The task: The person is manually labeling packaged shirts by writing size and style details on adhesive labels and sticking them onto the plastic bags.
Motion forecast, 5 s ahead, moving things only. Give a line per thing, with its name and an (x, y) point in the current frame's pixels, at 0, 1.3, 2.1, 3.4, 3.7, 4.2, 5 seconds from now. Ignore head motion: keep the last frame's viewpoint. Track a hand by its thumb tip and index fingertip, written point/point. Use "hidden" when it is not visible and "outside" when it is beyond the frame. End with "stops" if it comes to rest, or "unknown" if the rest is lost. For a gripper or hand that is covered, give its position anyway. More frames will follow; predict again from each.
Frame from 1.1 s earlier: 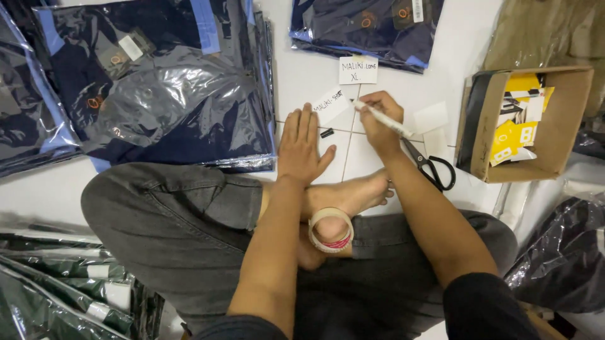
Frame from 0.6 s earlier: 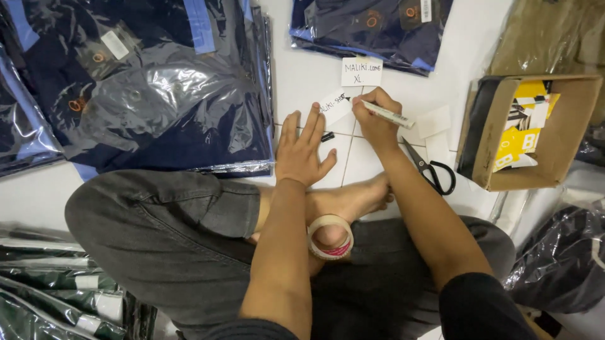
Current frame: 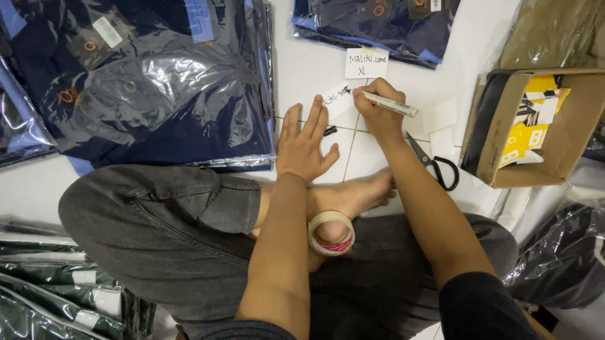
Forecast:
white permanent marker: (384, 101) (387, 102) (387, 115) (371, 124) (378, 118) (379, 117) (374, 112)
left hand: (335, 144)/(325, 106) (336, 144)/(325, 107) (335, 145)/(330, 106) (335, 143)/(329, 112) (335, 143)/(330, 112) (334, 142)/(334, 112) (335, 142)/(335, 115)
right hand: (357, 91)/(363, 100) (363, 92)/(367, 97) (360, 96)/(374, 96) (345, 113)/(351, 107) (351, 110)/(357, 104) (353, 107)/(356, 107) (349, 103)/(353, 108)

